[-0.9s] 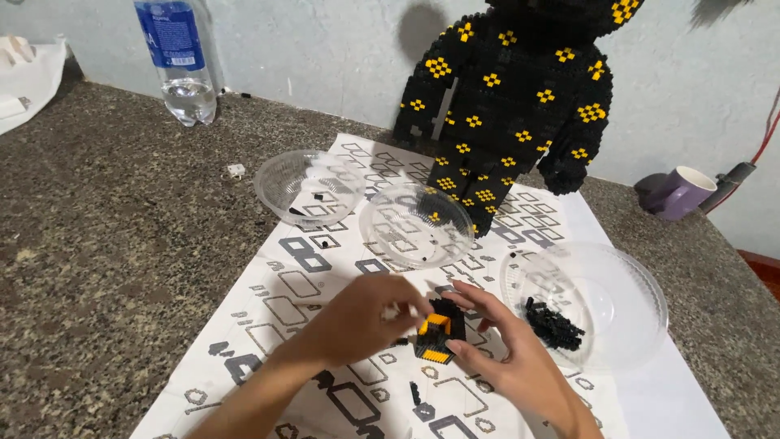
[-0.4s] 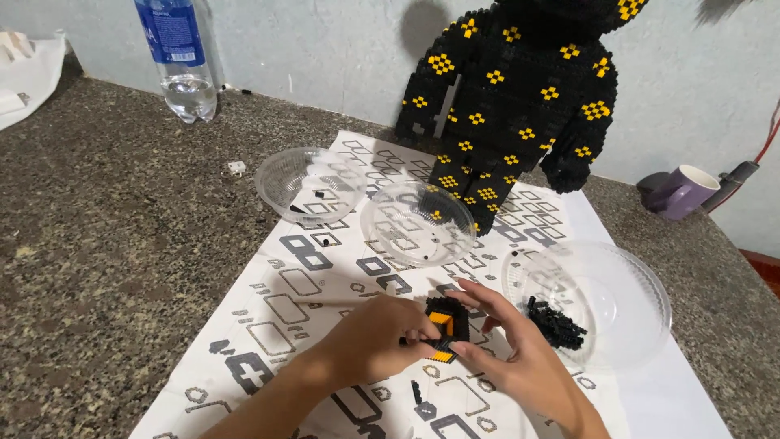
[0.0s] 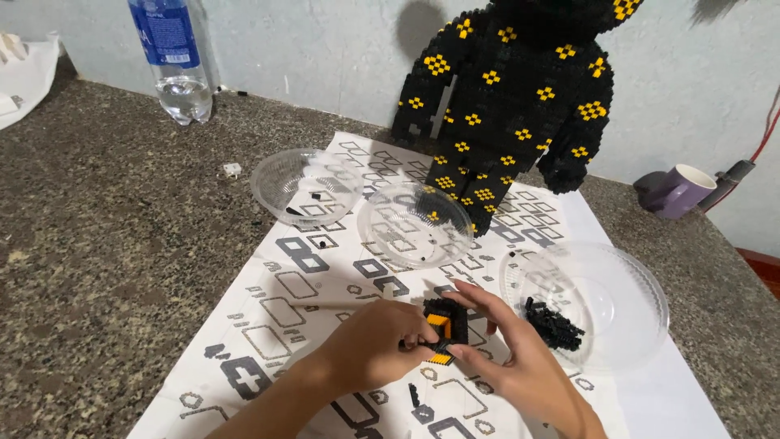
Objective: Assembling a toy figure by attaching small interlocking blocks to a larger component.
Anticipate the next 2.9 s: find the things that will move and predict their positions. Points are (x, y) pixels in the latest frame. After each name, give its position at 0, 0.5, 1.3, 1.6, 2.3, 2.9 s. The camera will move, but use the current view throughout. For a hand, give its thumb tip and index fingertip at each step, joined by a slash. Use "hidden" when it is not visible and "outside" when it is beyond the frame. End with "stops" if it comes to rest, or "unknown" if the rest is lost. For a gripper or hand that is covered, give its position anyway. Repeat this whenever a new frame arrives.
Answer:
black and orange block assembly: (444, 330) (443, 329) (453, 311) (455, 306) stops
left hand: (429, 351)/(424, 352) (430, 349)/(425, 350) (436, 331)/(445, 333) (433, 329)/(452, 327) (438, 327)/(457, 327) (437, 328)/(458, 322)
right hand: (452, 346)/(455, 282) (454, 343)/(456, 279) (471, 340)/(477, 274) (479, 339)/(486, 270) stops

